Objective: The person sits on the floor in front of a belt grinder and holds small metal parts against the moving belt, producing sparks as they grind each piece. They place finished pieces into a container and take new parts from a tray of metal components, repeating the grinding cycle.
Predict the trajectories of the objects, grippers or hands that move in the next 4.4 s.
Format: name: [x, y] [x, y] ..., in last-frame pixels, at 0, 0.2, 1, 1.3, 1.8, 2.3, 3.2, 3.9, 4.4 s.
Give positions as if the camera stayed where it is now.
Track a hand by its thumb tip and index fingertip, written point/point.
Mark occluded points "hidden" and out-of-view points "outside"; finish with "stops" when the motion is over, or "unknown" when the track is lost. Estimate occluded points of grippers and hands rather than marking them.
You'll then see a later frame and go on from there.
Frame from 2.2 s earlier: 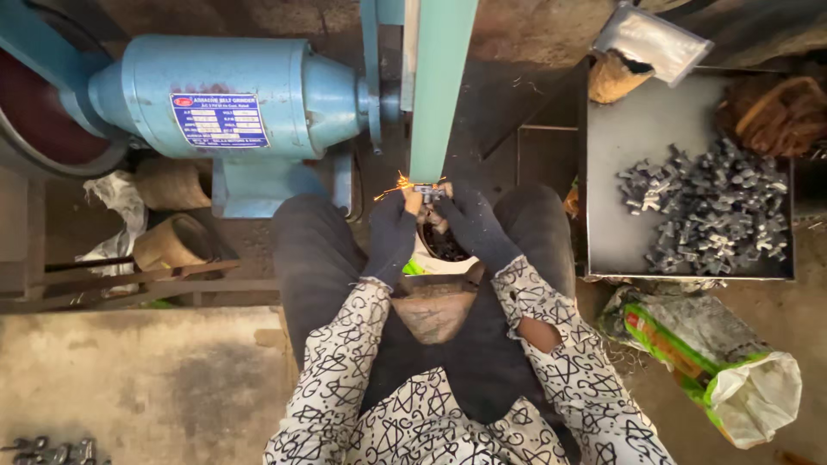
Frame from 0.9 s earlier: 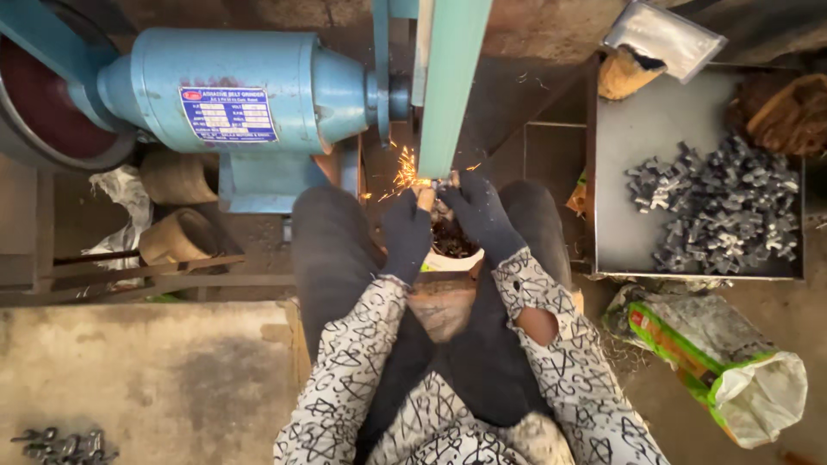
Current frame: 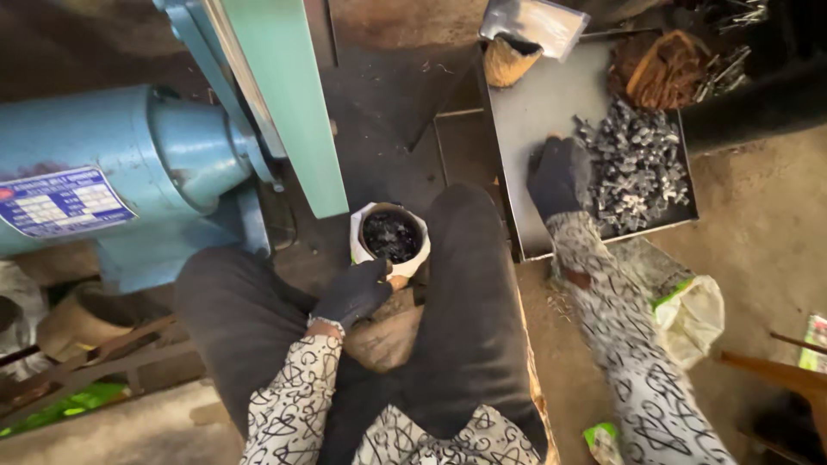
small metal part: hidden hidden [331, 252] [345, 249] [343, 221] [348, 222] [358, 218] [348, 217] [363, 215]
left hand: [397, 280]/[392, 267] [396, 265]/[386, 256] [314, 223]/[336, 219] [339, 230]/[355, 224] [335, 231]/[342, 222] [336, 230]/[340, 221] [350, 232]/[350, 220] [336, 217]/[344, 225] [345, 222]/[351, 215]
right hand: [525, 151]/[536, 145] [521, 163]/[538, 142] [360, 245]/[356, 240] [342, 264]/[339, 273] [344, 238]/[344, 248] [347, 240]/[346, 240] [355, 236]/[353, 224] [357, 222]/[362, 227] [372, 224]/[371, 216]

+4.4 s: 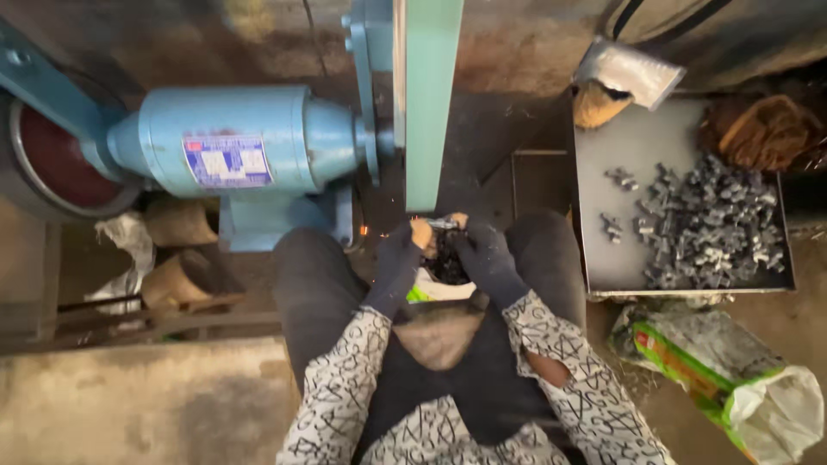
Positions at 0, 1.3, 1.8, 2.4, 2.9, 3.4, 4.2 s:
small metal part: [610, 227] [610, 227] [545, 187] [417, 250] [421, 239] [428, 222] [437, 220]
left hand: [426, 226]/[431, 222] [439, 242]/[439, 243] [456, 245]/[466, 257] [405, 230]/[420, 222] [415, 229]/[427, 223] [415, 230]/[417, 228] [423, 232]/[424, 238]
right hand: [448, 232]/[448, 226] [489, 223]/[493, 219] [530, 210]/[541, 195] [414, 263]/[416, 270] [425, 252]/[421, 255] [425, 240]/[422, 231] [436, 231]/[434, 237]

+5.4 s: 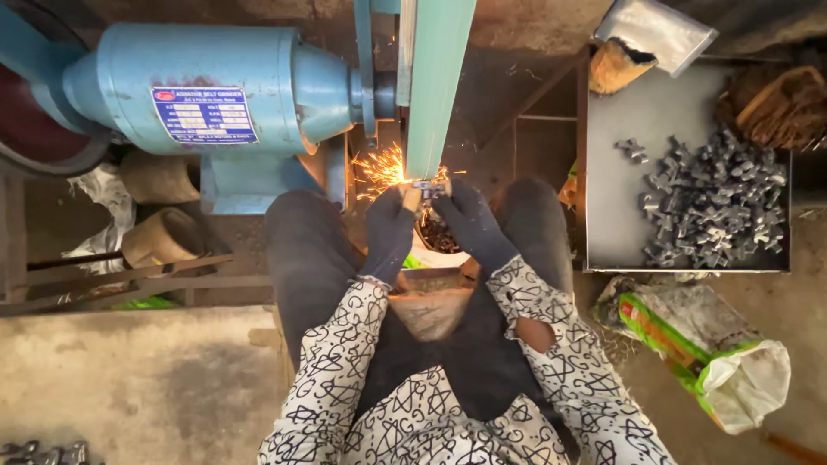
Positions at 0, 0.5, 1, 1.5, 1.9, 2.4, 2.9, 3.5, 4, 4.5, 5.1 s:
small metal part: [428, 189] [439, 201] [434, 190] [444, 181] [454, 193] hidden hidden hidden hidden hidden hidden
small metal part: [632, 150] [632, 150] [632, 150] [632, 150] [632, 150] [548, 138] [416, 211] [423, 216] [425, 188] [428, 192] [434, 194]
left hand: [415, 187]/[418, 185] [421, 188]/[429, 198] [421, 193]/[425, 192] [426, 192]/[430, 192] [439, 217]/[439, 212] [456, 206]/[467, 216] [403, 191]/[411, 184] [415, 202]/[418, 185] [413, 192]/[420, 190] [416, 198]/[419, 191] [427, 201]/[430, 189]
right hand: [440, 200]/[438, 199] [452, 205]/[450, 188] [433, 197]/[431, 198] [448, 181]/[442, 184] [496, 186]/[496, 175] [541, 154]/[538, 135] [416, 223]/[426, 209] [413, 220]/[412, 228] [419, 203]/[422, 207] [427, 200]/[423, 192] [432, 205]/[431, 193]

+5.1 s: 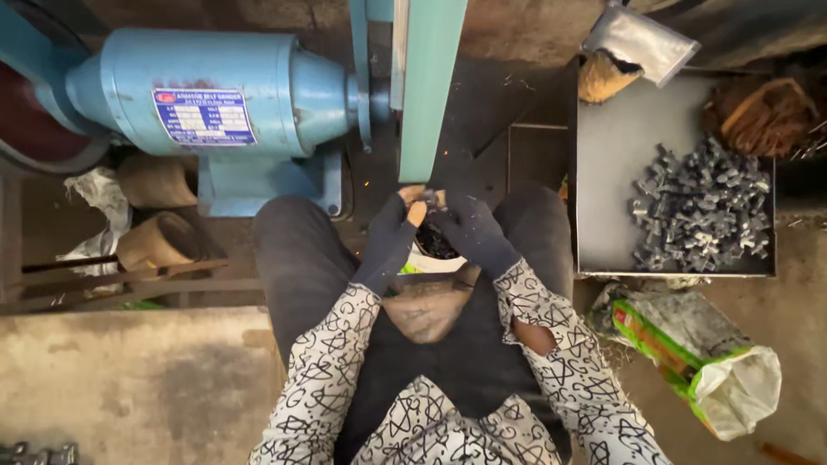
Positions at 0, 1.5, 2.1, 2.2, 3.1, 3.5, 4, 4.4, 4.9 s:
small metal part: [428, 199] [428, 202] [434, 179] [437, 179] hidden hidden hidden hidden hidden
brown cloth rag: [761, 116] [761, 116] [761, 116] [761, 116] [761, 116] [726, 112] [787, 107] [727, 168] [813, 179]
pile of small metal parts: [702, 208] [702, 208] [702, 208] [702, 208] [702, 208] [702, 208] [702, 208] [669, 212] [702, 208]
left hand: [420, 206]/[423, 195] [409, 202]/[406, 190] [416, 195]/[419, 192] [413, 197]/[416, 191] [445, 255]/[432, 242] [431, 257]/[417, 246] [430, 256]/[413, 244] [445, 250]/[428, 240] [437, 257]/[421, 246]
right hand: [426, 210]/[425, 198] [428, 203]/[422, 206] [441, 184]/[436, 186] [449, 179]/[442, 184] [681, 135]/[695, 134] [693, 113]/[751, 85] [752, 143]/[787, 114] [746, 171]/[756, 159] [806, 190]/[811, 156]

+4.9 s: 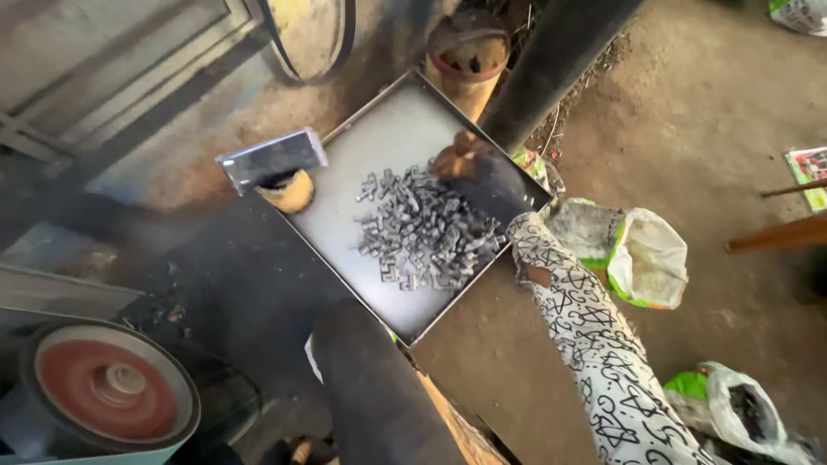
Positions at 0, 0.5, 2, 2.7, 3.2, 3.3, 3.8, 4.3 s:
small metal part: hidden hidden [214, 462] [219, 420] [225, 410] [226, 406] [221, 427] [218, 413]
brown cloth rag: [460, 158] [432, 100] [429, 130] stops
left hand: [312, 420]/[297, 418] [313, 429]/[298, 428] [196, 462]/[204, 440] [211, 434]/[217, 425] [222, 431]/[225, 419] [221, 427]/[224, 417] [217, 435]/[224, 415] [206, 428]/[216, 415]
right hand: [457, 176]/[439, 148] [434, 126]/[451, 95] outside [222, 437]/[234, 436] [226, 427]/[223, 424] [233, 416]/[233, 417] [231, 429]/[229, 414] [225, 423]/[235, 418]

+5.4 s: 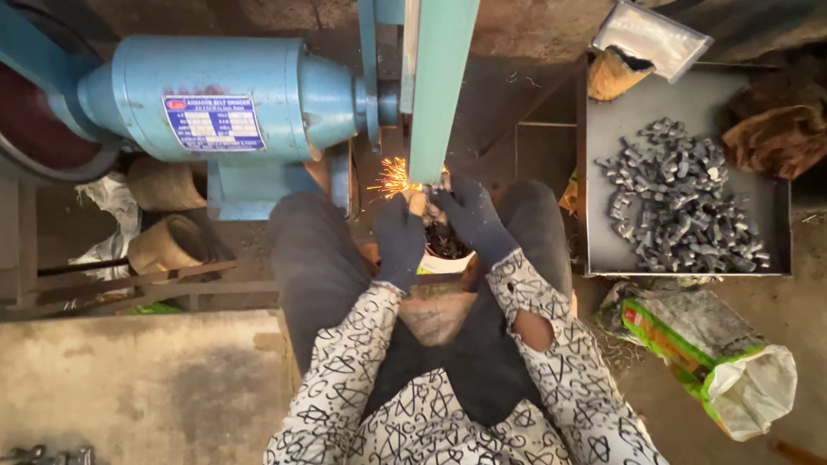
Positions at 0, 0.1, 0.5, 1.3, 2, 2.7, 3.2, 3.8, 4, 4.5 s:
small metal part: hidden hidden hidden hidden [424, 208] [429, 197] [435, 192] [430, 195] [429, 194] [448, 200]
left hand: [421, 196]/[424, 197] [420, 197]/[421, 194] [432, 199]/[432, 197] [450, 225]/[459, 228] [410, 202]/[408, 188] [419, 206]/[422, 198] [424, 208]/[422, 197] [417, 198]/[422, 191] [421, 196]/[426, 193] [437, 210]/[440, 193]
right hand: [436, 200]/[434, 202] [436, 197]/[437, 202] [469, 192]/[463, 190] [545, 155]/[559, 149] [417, 222]/[412, 225] [429, 212]/[428, 204] [440, 211]/[434, 201] [438, 202]/[436, 204] [441, 202]/[441, 205] [456, 209]/[452, 191]

